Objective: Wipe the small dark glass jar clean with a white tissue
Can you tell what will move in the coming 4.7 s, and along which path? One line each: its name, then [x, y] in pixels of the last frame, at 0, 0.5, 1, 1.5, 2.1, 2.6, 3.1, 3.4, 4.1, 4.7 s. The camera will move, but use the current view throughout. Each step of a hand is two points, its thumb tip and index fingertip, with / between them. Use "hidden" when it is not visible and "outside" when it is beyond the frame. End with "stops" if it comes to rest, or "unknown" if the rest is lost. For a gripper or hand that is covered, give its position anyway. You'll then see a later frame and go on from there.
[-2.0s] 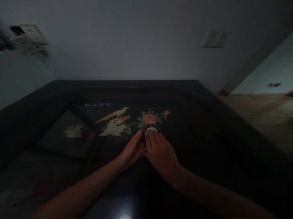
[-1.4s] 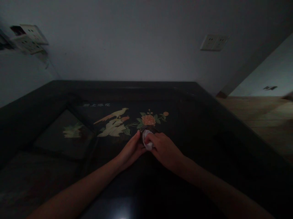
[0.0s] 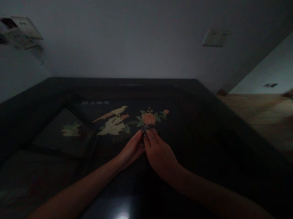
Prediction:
white tissue: [150, 131] [150, 133] [145, 136] [149, 132] [145, 133] [150, 130] [149, 134] [145, 133] [150, 130] [144, 134]
right hand: [148, 144]/[143, 134] [150, 144]/[146, 137] [145, 144]/[140, 139] [149, 144]/[147, 134] [144, 143]/[141, 144] [147, 144]/[145, 131] [149, 146]/[146, 144] [144, 148]/[141, 141] [150, 144]/[148, 134] [142, 146]/[140, 137]

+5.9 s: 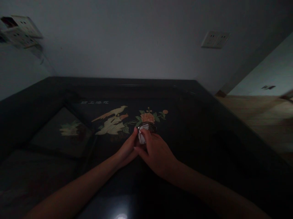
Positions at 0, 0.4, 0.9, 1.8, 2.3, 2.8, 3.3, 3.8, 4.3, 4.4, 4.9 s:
white tissue: [143, 134] [144, 135] [149, 131] [146, 129] [147, 129] [146, 131] [148, 129] [145, 133] [148, 128] [149, 127] [145, 135]
right hand: [137, 148]/[139, 135] [138, 143]/[139, 135] [139, 152]/[146, 137] [139, 147]/[143, 132] [144, 142]/[142, 134] [143, 143]/[142, 137] [142, 144]/[142, 131] [141, 144]/[142, 139] [140, 144]/[142, 131] [141, 145]/[144, 130] [142, 142]/[142, 141]

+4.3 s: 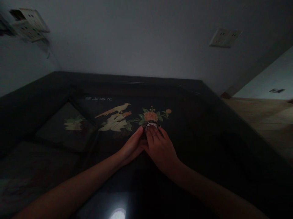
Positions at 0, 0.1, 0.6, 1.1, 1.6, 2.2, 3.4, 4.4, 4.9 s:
small dark glass jar: [150, 129] [151, 129] [151, 130] [150, 129] [151, 130] [150, 129] [149, 130] [143, 132] [145, 133]
white tissue: [152, 126] [153, 126] [149, 133] [151, 126] [149, 132] [148, 129] [147, 132] [159, 124] [161, 130]
left hand: [144, 127]/[151, 125] [145, 128]/[151, 125] [144, 128]/[151, 128] [144, 127]/[151, 125] [145, 128]/[151, 128] [144, 126]/[151, 126] [142, 125]/[152, 127] [133, 125]/[148, 127] [136, 127]/[149, 128]
right hand: [144, 142]/[146, 129] [144, 143]/[148, 128] [146, 140]/[145, 139] [144, 142]/[146, 128] [142, 141]/[145, 139] [143, 141]/[143, 132] [148, 141]/[143, 137] [159, 127]/[157, 121] [158, 124]/[157, 123]

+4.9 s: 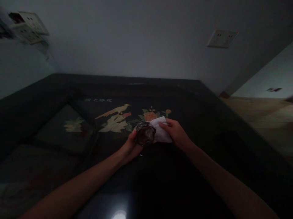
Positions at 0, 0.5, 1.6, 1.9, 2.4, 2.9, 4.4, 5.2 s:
small dark glass jar: [145, 134] [143, 132] [153, 127] [152, 131] [153, 133] [153, 138] [153, 141] [154, 143]
white tissue: [161, 130] [157, 130] [136, 117] [139, 117] [150, 124] [149, 134] [152, 136] [153, 140]
left hand: [136, 128]/[149, 128] [137, 128]/[148, 127] [137, 119]/[132, 113] [139, 123]/[137, 123] [133, 122]/[142, 132] [147, 134]/[154, 123] [148, 138]/[157, 127] [147, 143]/[159, 134]
right hand: [158, 124]/[157, 123] [164, 119]/[161, 119] [164, 129]/[155, 121] [158, 135]/[154, 124] [155, 137]/[152, 127] [149, 143]/[148, 129] [150, 145]/[148, 128] [145, 152]/[146, 137]

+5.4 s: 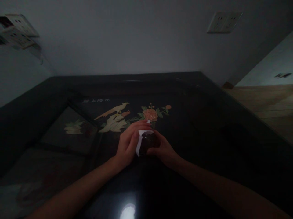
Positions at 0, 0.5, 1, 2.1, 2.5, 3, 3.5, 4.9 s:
small dark glass jar: [148, 142] [142, 140] [150, 142] [145, 137] [153, 141] [144, 139] [150, 141] [153, 139]
white tissue: [141, 138] [139, 128] [145, 135] [137, 128] [150, 135] [140, 127] [146, 134] [148, 136]
left hand: [138, 133]/[151, 130] [135, 126]/[145, 126] [140, 136]/[149, 129] [134, 128]/[141, 124] [145, 140]/[153, 131] [139, 124]/[145, 126] [141, 133]/[150, 130] [144, 138]/[153, 134]
right hand: [145, 155]/[146, 133] [142, 158]/[146, 132] [144, 148]/[149, 132] [141, 153]/[148, 131] [142, 152]/[150, 134] [142, 156]/[148, 133] [141, 153]/[150, 133] [144, 147]/[152, 130]

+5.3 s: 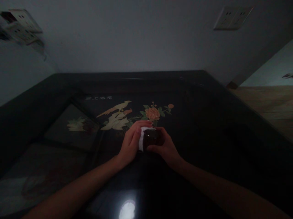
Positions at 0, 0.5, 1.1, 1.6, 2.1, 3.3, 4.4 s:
small dark glass jar: [152, 139] [146, 137] [153, 141] [145, 138] [155, 140] [154, 140] [150, 138]
white tissue: [142, 136] [140, 125] [149, 136] [142, 125] [151, 135] [151, 136] [141, 135]
left hand: [141, 128]/[151, 127] [138, 124]/[148, 125] [144, 136]/[154, 134] [140, 124]/[150, 125] [146, 138]/[155, 133] [146, 136]/[155, 132] [139, 127]/[150, 127]

